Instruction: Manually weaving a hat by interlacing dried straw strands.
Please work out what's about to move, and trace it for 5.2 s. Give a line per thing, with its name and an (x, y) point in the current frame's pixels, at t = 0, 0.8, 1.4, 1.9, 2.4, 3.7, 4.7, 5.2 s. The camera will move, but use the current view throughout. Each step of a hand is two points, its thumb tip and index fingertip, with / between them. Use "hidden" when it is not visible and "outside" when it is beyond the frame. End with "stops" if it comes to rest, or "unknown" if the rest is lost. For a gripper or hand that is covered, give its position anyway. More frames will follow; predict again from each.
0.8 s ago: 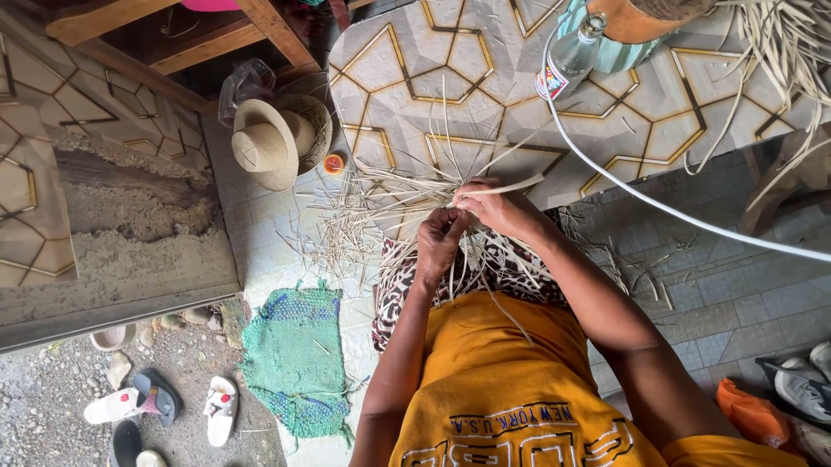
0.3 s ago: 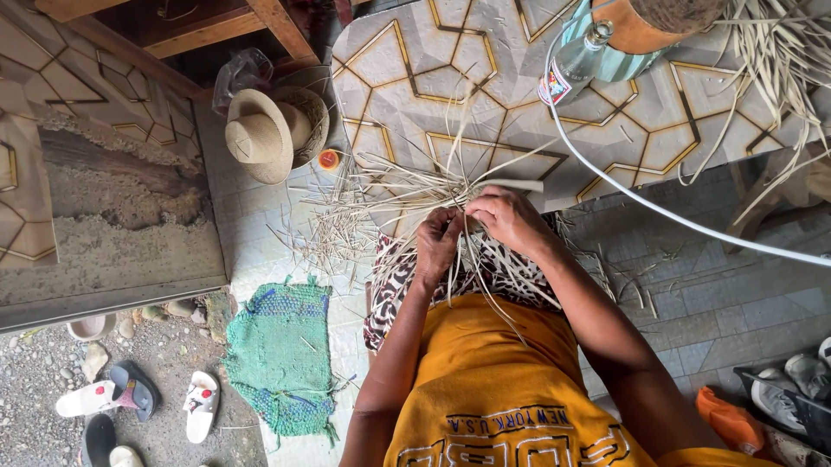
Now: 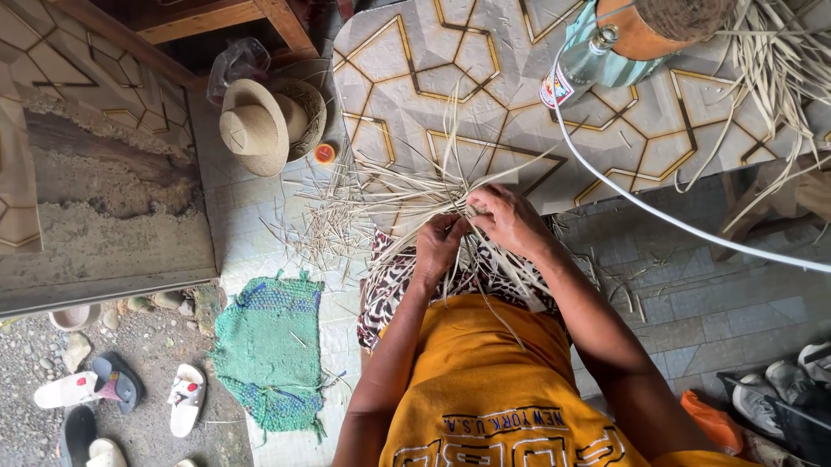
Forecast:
left hand: (466, 223)/(470, 228) (470, 222)/(460, 221) (470, 221)/(461, 218) (470, 220)/(456, 216) (467, 219)/(456, 214) (458, 222)/(463, 223) stops
right hand: (475, 219)/(470, 204) (471, 216)/(463, 213) (466, 213)/(463, 212) (467, 209)/(461, 211) (463, 214)/(467, 213) (469, 217)/(466, 213) (473, 224)/(466, 219) (469, 227)/(471, 225)

